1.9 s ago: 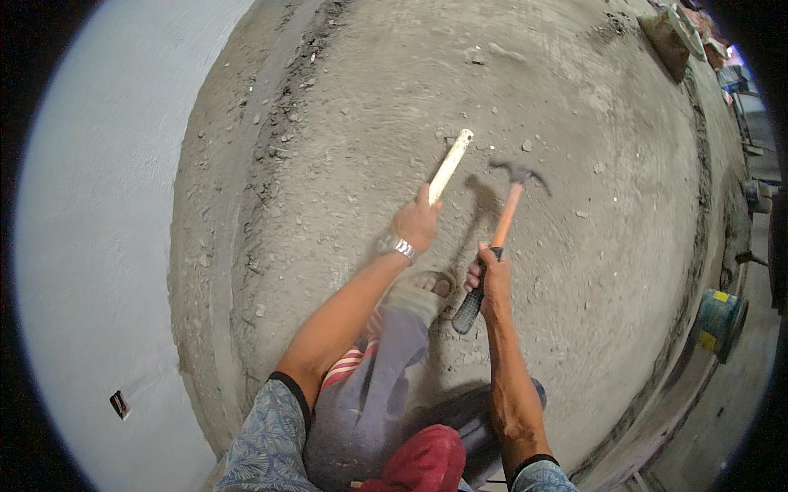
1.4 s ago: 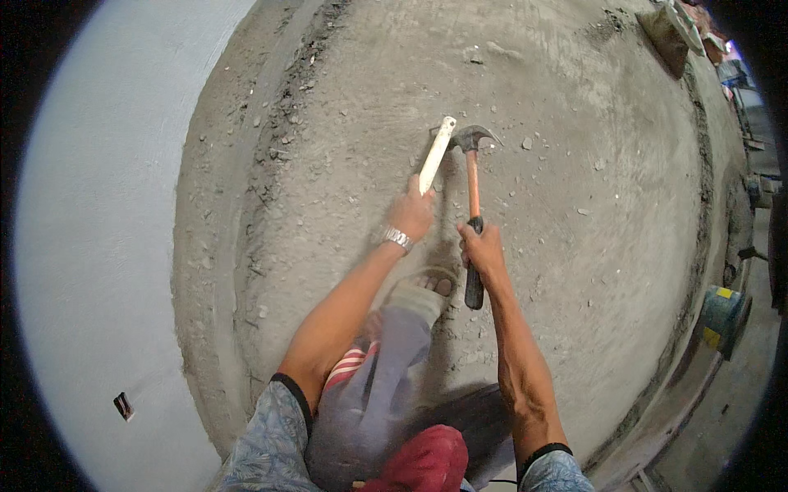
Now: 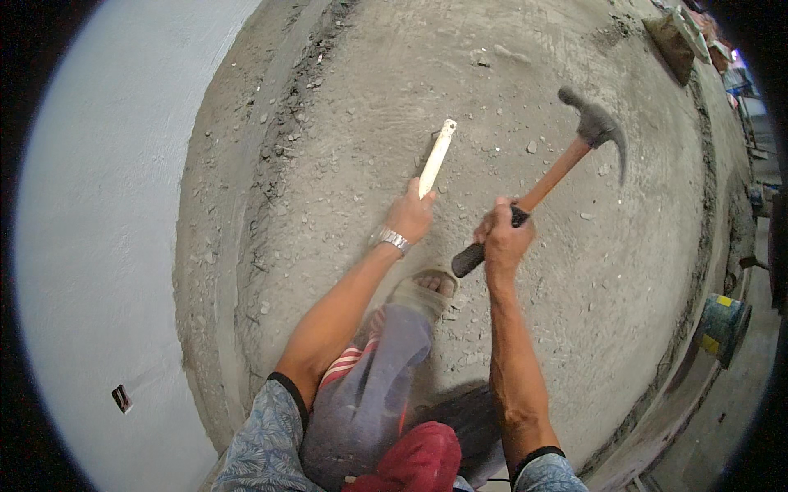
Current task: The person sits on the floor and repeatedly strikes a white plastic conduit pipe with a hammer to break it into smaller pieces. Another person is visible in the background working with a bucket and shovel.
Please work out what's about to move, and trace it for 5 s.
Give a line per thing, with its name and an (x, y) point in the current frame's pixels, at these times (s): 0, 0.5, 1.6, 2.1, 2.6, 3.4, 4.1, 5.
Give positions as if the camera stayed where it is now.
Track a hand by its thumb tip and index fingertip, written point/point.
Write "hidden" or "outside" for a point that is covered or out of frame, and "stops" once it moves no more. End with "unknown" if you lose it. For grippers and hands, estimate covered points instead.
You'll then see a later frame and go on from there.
claw hammer with orange handle: (554, 175) (554, 172) (545, 177) (497, 176) (502, 185) (562, 289) (548, 276) (557, 291)
short white plastic pipe: (436, 159) (434, 158) (431, 166) (422, 167) (422, 165) (315, 269) (245, 237) (364, 186)
left hand: (433, 193)/(419, 185) (431, 194)/(416, 184) (429, 201)/(416, 191) (422, 201)/(411, 194) (425, 200)/(413, 193) (300, 304)/(289, 282) (227, 272)/(221, 266) (346, 204)/(342, 196)
right hand: (495, 201)/(494, 210) (497, 199)/(493, 212) (494, 209)/(493, 222) (466, 216)/(470, 225) (464, 218)/(467, 228) (574, 316)/(577, 310) (560, 299)/(557, 288) (550, 321)/(558, 324)

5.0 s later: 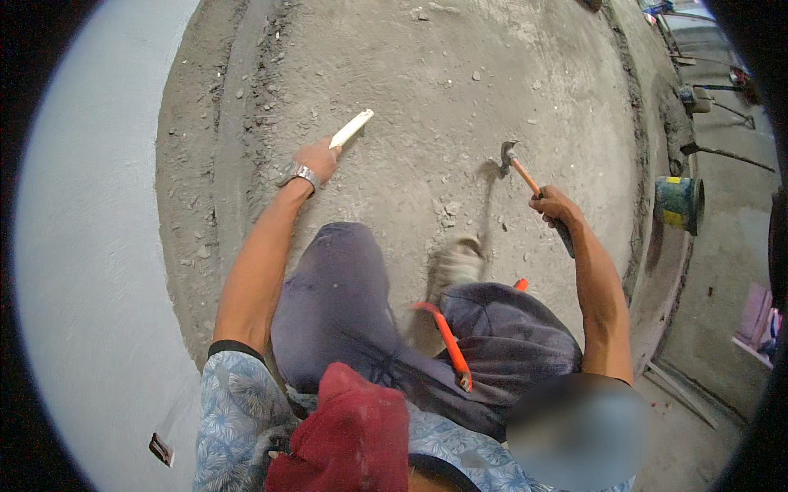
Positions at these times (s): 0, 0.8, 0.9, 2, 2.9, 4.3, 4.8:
claw hammer with orange handle: (528, 180) (526, 196) (526, 193) (471, 178) (476, 169) (493, 136) (495, 158)
short white plastic pipe: (350, 130) (415, 161) (421, 166) (430, 195) (432, 194) (439, 192) (443, 188)
left hand: (338, 148)/(330, 145) (405, 183)/(397, 179) (407, 187)/(399, 181) (418, 225)/(410, 211) (421, 227)/(413, 213) (427, 224)/(421, 207) (431, 224)/(423, 204)
right hand: (532, 205)/(538, 206) (520, 216)/(526, 219) (523, 213)/(528, 215) (484, 194)/(493, 188) (488, 194)/(498, 193) (502, 175)/(514, 174) (506, 190)/(517, 191)

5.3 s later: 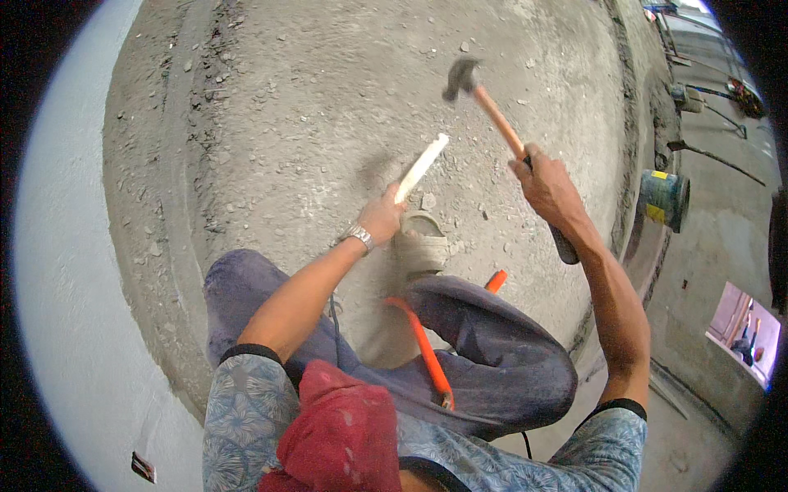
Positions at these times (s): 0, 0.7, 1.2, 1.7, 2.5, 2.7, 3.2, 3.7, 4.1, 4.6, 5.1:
claw hammer with orange handle: (502, 128) (515, 183) (523, 178) (508, 146) (519, 133) (498, 141) (509, 133) (519, 133) (503, 146) (512, 160) (488, 177)
short white plastic pipe: (420, 169) (414, 161) (440, 158) (444, 160) (441, 159) (437, 160) (439, 157) (448, 159) (452, 157) (455, 171) (338, 114)
left hand: (406, 207)/(398, 184) (404, 198)/(395, 178) (427, 187)/(420, 169) (430, 192)/(423, 174) (425, 192)/(417, 174) (425, 192)/(417, 173) (423, 189)/(417, 168) (432, 188)/(425, 167) (437, 186)/(429, 166) (439, 197)/(433, 178) (349, 132)/(349, 138)
right hand: (513, 165)/(523, 167) (521, 213)/(531, 211) (529, 208)/(537, 210) (517, 175)/(529, 177) (513, 169)/(524, 169) (510, 170)/(523, 168) (517, 162)/(528, 166) (525, 163)/(535, 166) (513, 172)/(524, 173) (515, 184)/(523, 188) (482, 188)/(475, 195)

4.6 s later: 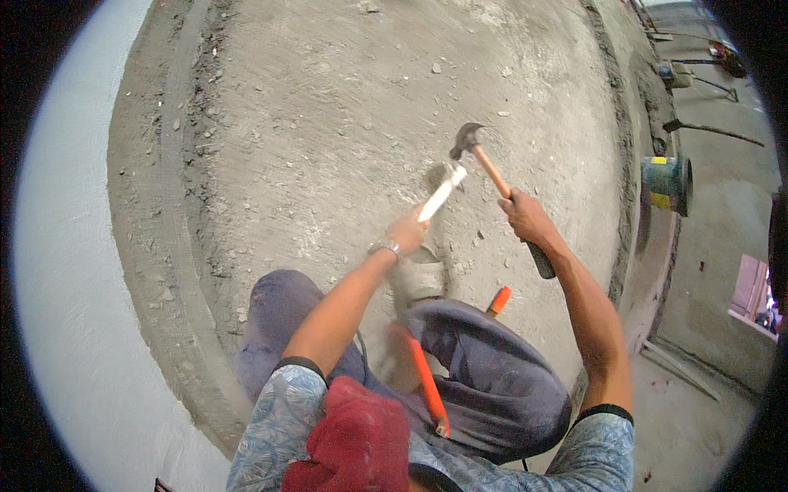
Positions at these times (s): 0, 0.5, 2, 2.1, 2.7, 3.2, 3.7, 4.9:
claw hammer with orange handle: (494, 176) (473, 196) (423, 177) (438, 165) (466, 146) (468, 147) (448, 149) (472, 141)
short white plastic pipe: (441, 194) (319, 156) (355, 130) (357, 131) (348, 127) (354, 129) (351, 125) (366, 120)
left hand: (428, 223)/(421, 204) (331, 172)/(333, 177) (325, 141)/(326, 125) (321, 141)/(324, 125) (309, 143)/(313, 127) (317, 149)/(320, 128) (317, 145)/(318, 126) (332, 140)/(331, 121)
right hand: (499, 200)/(508, 202) (469, 208)/(463, 216) (416, 229)/(424, 240) (427, 222)/(434, 236) (442, 211)/(445, 226) (444, 212)/(448, 226) (436, 213)/(440, 224) (445, 197)/(445, 204)

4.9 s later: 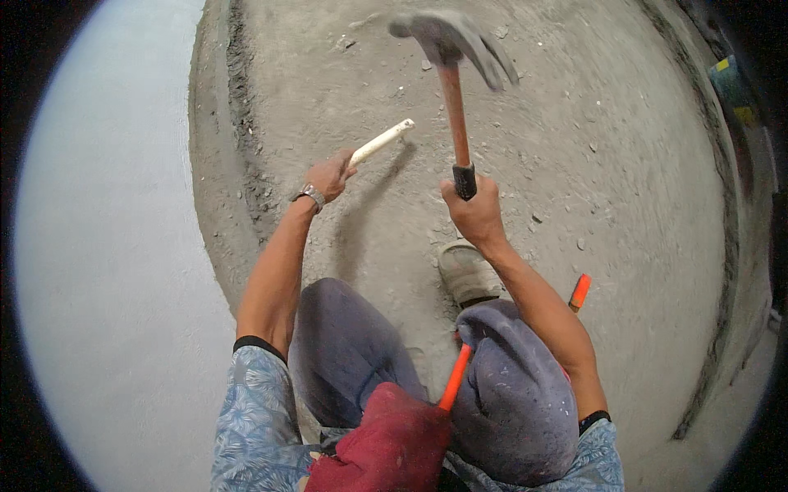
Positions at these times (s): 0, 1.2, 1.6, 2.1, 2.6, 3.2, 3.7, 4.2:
claw hammer with orange handle: (457, 123) (454, 155) (484, 128) (495, 117) (487, 103) (458, 137) (448, 144) (463, 124)
short white plastic pipe: (379, 141) (384, 137) (384, 133) (390, 128) (379, 129) (376, 132) (371, 135) (381, 125)
left hand: (354, 170)/(351, 154) (364, 163)/(361, 146) (359, 159)/(358, 142) (363, 155)/(361, 138) (354, 154)/(351, 141) (351, 160)/(347, 143) (345, 163)/(341, 147) (354, 152)/(351, 141)
right hand: (447, 191)/(457, 198) (466, 199)/(474, 208) (462, 185)/(471, 198) (466, 175)/(474, 187) (459, 170)/(468, 186) (448, 187)/(458, 197) (448, 195)/(457, 204) (451, 183)/(461, 191)

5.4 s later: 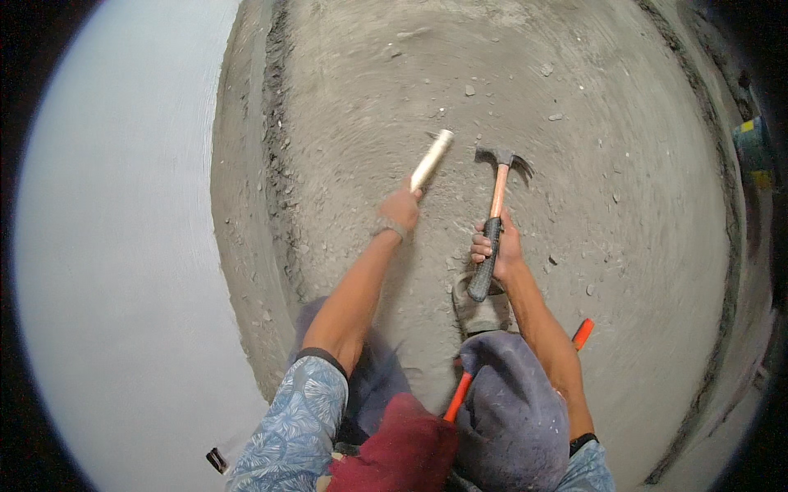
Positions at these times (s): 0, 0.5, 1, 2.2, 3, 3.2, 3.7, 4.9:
claw hammer with orange handle: (496, 207) (551, 133) (503, 114) (529, 120) (463, 175) (479, 132) (476, 195) (501, 151)
short white plastic pipe: (430, 161) (434, 138) (431, 140) (435, 142) (441, 160) (443, 145) (425, 155) (428, 161)
left hand: (413, 194)/(403, 181) (435, 164)/(426, 163) (433, 166)/(423, 165) (439, 166)/(431, 167) (444, 171)/(436, 172) (443, 172)/(436, 175) (426, 179)/(419, 176) (431, 187)/(428, 192)
right hand: (507, 206)/(483, 228) (537, 159)/(506, 178) (507, 138)/(486, 165) (516, 142)/(491, 168) (472, 178)/(473, 211) (489, 155)/(480, 195) (485, 198)/(471, 225) (478, 205)/(488, 216)

